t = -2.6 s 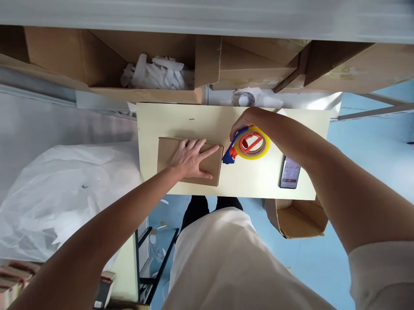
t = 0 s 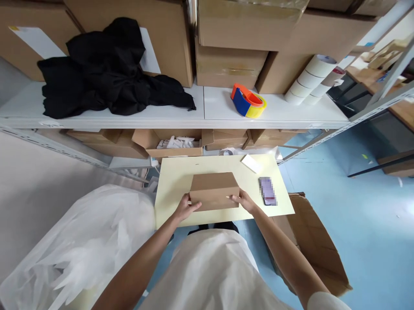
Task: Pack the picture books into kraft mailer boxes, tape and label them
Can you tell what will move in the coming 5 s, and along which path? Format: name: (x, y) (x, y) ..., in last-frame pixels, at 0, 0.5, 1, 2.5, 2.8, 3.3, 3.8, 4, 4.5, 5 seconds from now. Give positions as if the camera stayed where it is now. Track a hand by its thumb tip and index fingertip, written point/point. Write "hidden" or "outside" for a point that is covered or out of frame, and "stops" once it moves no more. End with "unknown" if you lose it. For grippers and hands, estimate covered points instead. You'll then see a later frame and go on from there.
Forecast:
white shipping label: hidden hidden hidden (249, 161) (252, 154) (238, 159) (249, 169) (238, 171) (235, 167) (229, 158)
left hand: (200, 203)/(196, 195) (205, 192)/(204, 190) (209, 189)/(198, 180) (246, 167)/(242, 161) (249, 162)/(250, 159) (239, 160)/(231, 158) (254, 162)/(249, 156) (247, 161)/(245, 163) (245, 157)/(240, 161) (235, 149)/(231, 152)
right hand: (231, 196)/(229, 188) (237, 186)/(235, 189) (239, 185)/(236, 182) (249, 169)/(252, 171) (253, 162)/(248, 162) (250, 156)/(247, 157) (250, 158)/(248, 160) (248, 159)/(246, 161) (248, 159)/(245, 161) (251, 161)/(247, 157)

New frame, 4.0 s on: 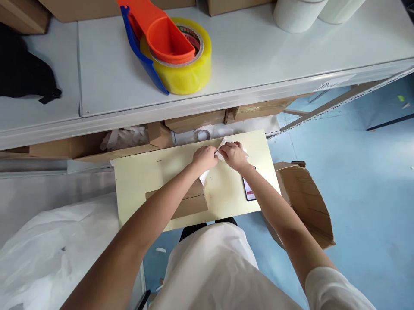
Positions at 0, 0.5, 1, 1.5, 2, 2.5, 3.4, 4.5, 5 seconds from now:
white shipping label: (206, 172) (201, 167) (192, 154) (190, 189) (134, 263) outside outside (99, 263) (162, 214)
left hand: (217, 156)/(216, 158) (214, 152)/(207, 158) (200, 140)/(196, 143) (183, 178)/(188, 180) (121, 289)/(147, 262) outside outside (83, 272)/(91, 272) (75, 176)/(79, 181)
right hand: (221, 151)/(219, 153) (220, 152)/(217, 153) (230, 149)/(225, 142) (203, 177)/(205, 170) (123, 299)/(116, 284) outside outside (120, 288)/(131, 280) (178, 236)/(184, 235)

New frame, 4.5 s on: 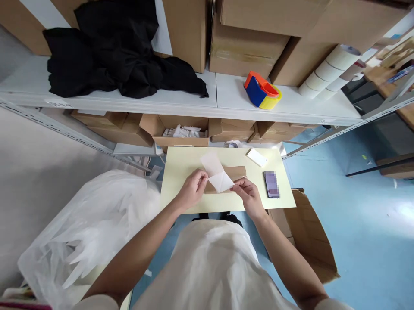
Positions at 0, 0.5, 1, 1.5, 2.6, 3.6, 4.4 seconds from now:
white shipping label: (218, 175) (237, 167) (241, 178) (232, 179) (237, 174) (235, 187) (228, 181)
left hand: (207, 179)/(207, 183) (182, 138)/(182, 142) (225, 174)/(228, 161) (206, 174)/(205, 177) (242, 189)/(236, 177) (225, 187)/(221, 188) (217, 181)/(214, 181)
right hand: (234, 185)/(234, 188) (251, 178)/(251, 181) (259, 178)/(257, 182) (252, 175)/(253, 179) (250, 175)/(250, 179) (259, 186)/(258, 189) (239, 177)/(240, 182)

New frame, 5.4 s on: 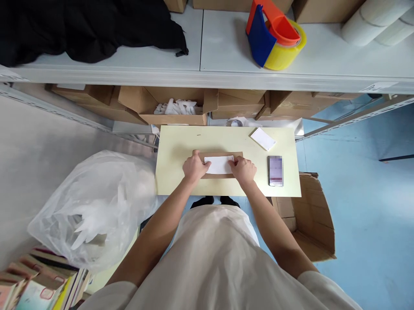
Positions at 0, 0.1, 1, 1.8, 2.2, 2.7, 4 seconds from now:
kraft mailer box: (219, 165) (219, 165) (219, 165) (218, 164) (220, 166) (221, 167) (248, 187)
white shipping label: (219, 165) (218, 165) (221, 164) (218, 164) (220, 167) (220, 168) (257, 189)
left hand: (208, 163)/(198, 152) (208, 163)/(198, 150) (216, 177)/(215, 158) (205, 175)/(200, 157) (208, 170)/(196, 156) (204, 161)/(199, 157) (238, 175)/(231, 165)
right hand: (231, 162)/(235, 165) (231, 162)/(235, 163) (227, 169)/(235, 154) (228, 176)/(235, 161) (238, 168)/(241, 163) (236, 170)/(242, 163) (280, 205)/(278, 201)

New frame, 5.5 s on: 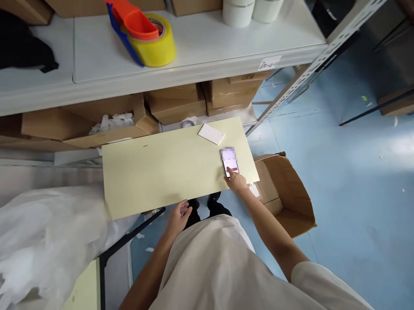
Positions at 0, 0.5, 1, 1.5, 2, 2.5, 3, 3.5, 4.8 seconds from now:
left hand: (192, 207)/(188, 201) (170, 213)/(168, 205) (83, 266)/(85, 248) outside outside outside outside outside outside
right hand: (226, 178)/(227, 168) (219, 176)/(219, 166) (113, 238)/(112, 223) (21, 302)/(33, 294) outside outside outside outside outside

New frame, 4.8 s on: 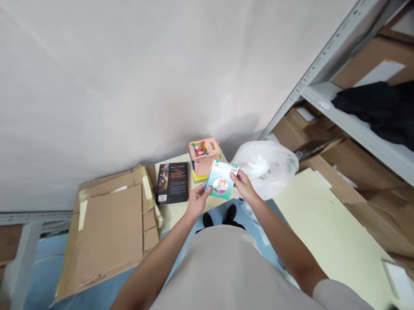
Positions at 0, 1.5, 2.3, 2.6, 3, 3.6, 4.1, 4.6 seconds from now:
teal and white picture book: (221, 180) (367, 238) (374, 235) (386, 242) (385, 239) (388, 242) (401, 252) (401, 251)
left hand: (212, 188)/(214, 183) (356, 234)/(343, 230) (361, 225)/(352, 224) (374, 235)/(367, 239) (374, 233)/(362, 229) (371, 236)/(362, 234) (381, 240)/(372, 240) (387, 232)/(375, 237)
right hand: (231, 173)/(227, 170) outside/(390, 239) (412, 246)/(406, 236) outside/(413, 237) outside/(407, 235) outside outside outside

